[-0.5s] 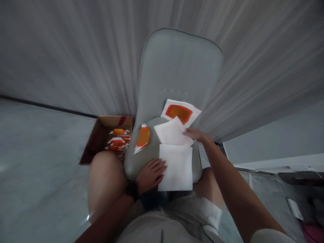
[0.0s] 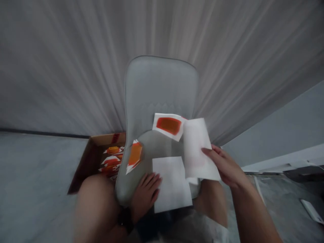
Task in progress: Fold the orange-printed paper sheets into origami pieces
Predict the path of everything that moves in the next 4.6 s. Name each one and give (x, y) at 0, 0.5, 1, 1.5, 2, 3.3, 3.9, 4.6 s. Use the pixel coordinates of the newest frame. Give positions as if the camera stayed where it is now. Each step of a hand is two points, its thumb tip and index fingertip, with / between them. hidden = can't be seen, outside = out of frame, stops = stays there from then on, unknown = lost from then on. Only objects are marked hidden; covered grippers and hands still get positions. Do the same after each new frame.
orange-printed white paper sheet: (171, 184) (171, 184) (171, 184) (171, 184) (171, 184) (172, 176) (169, 180) (168, 169)
orange-printed white paper sheet: (198, 150) (194, 162) (172, 155) (154, 119) (150, 120) (154, 122) stops
left hand: (156, 189)/(163, 178) (171, 186)/(163, 155) (154, 166)/(158, 158) (145, 119)/(142, 125) (142, 124)/(142, 128) (156, 199)/(164, 188) (151, 187)/(153, 182) (161, 178)/(164, 169)
right hand: (199, 148)/(197, 148) (189, 158)/(192, 158) (185, 156)/(182, 158) (164, 127)/(164, 128) (163, 127)/(161, 130) (190, 202)/(183, 181) (185, 187)/(182, 190) (182, 168)/(183, 162)

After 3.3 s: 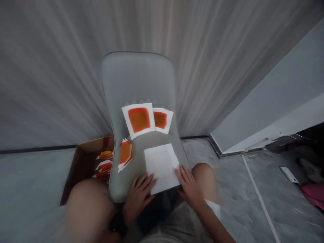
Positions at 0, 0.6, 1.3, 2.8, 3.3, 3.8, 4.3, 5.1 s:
orange-printed white paper sheet: (163, 167) (160, 171) (158, 163) stops
left hand: (151, 192)/(157, 180) (144, 181)/(146, 177) (154, 172)/(156, 163) (153, 171)/(156, 163) (153, 172)/(156, 163) (153, 171)/(156, 162) (156, 175)/(155, 162) (155, 177)/(155, 162)
right hand: (183, 188)/(175, 170) (175, 175)/(174, 178) (172, 158)/(173, 153) (168, 170)/(165, 160) (168, 169)/(166, 160) (168, 169)/(166, 160) (165, 175)/(168, 160) (150, 174)/(155, 161)

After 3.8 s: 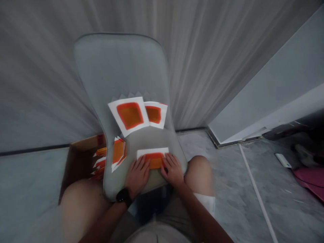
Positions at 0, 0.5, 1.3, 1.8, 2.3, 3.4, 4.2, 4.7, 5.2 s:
orange-printed white paper sheet: (153, 159) (153, 160) (155, 160) (155, 162) (156, 160) (154, 176) (152, 169) stops
left hand: (148, 169)/(150, 159) (151, 173)/(150, 160) (149, 175)/(149, 160) (150, 178)/(142, 163) (155, 183)/(153, 168) (149, 193)/(152, 184) (150, 183)/(155, 172) stops
right hand: (163, 166)/(161, 157) (160, 172)/(163, 156) (145, 173)/(150, 158) (163, 173)/(169, 158) (164, 172)/(169, 158) (166, 185)/(161, 181) (156, 170)/(154, 162) stops

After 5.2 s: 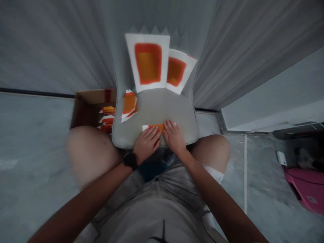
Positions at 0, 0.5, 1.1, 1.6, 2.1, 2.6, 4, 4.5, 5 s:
left hand: (159, 140)/(162, 131) (155, 142)/(151, 127) (155, 142)/(150, 127) (163, 146)/(164, 130) (156, 145)/(155, 131) (153, 137)/(148, 123) (157, 138)/(163, 134) (157, 143)/(166, 135) (157, 144)/(166, 134)
right hand: (164, 130)/(163, 122) (161, 136)/(166, 122) (163, 141)/(168, 128) (170, 140)/(176, 127) (170, 140)/(175, 127) (167, 131)/(171, 121) (172, 130)/(171, 130) (167, 136)/(165, 128) (165, 139)/(165, 127)

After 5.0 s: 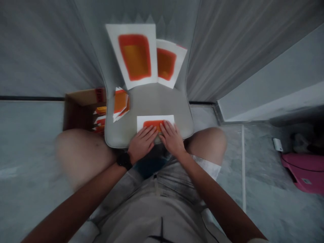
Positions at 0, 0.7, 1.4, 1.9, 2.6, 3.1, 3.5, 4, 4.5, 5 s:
orange-printed white paper sheet: (155, 124) (155, 124) (155, 124) (156, 124) (156, 123) (155, 124) (149, 123) (162, 121) (161, 123) (159, 124)
left hand: (152, 141)/(160, 131) (146, 141)/(151, 130) (146, 143)/(150, 130) (144, 142)/(140, 128) (170, 145)/(169, 130) (148, 146)/(144, 131) (154, 141)/(152, 128) (165, 138)/(164, 122) (160, 133)/(162, 123) (150, 126)/(151, 116)
right hand: (159, 135)/(159, 124) (165, 139)/(168, 124) (163, 142)/(166, 127) (166, 140)/(170, 126) (167, 140)/(170, 127) (166, 139)/(170, 127) (160, 143)/(161, 132) (171, 123)/(171, 117) (176, 117)/(164, 123) (165, 114)/(154, 121)

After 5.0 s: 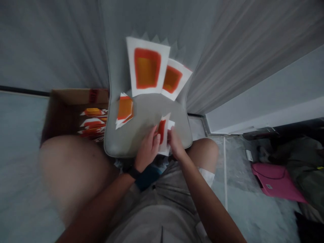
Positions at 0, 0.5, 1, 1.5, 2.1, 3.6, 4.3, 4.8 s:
orange-printed white paper sheet: (165, 134) (155, 130) (159, 134) (159, 132) (157, 132) (154, 131) stops
left hand: (158, 135)/(158, 126) (148, 141)/(151, 131) (159, 150)/(163, 138) (162, 148)/(164, 137) (162, 148)/(164, 137) (162, 149)/(164, 139) (155, 145)/(158, 134) (161, 155)/(163, 140)
right hand: (172, 125)/(158, 130) (154, 138)/(150, 132) (174, 139)/(175, 133) (171, 133)/(172, 130) (173, 129)/(162, 124) (165, 129)/(158, 123) (160, 135)/(158, 126) (159, 137)/(157, 127)

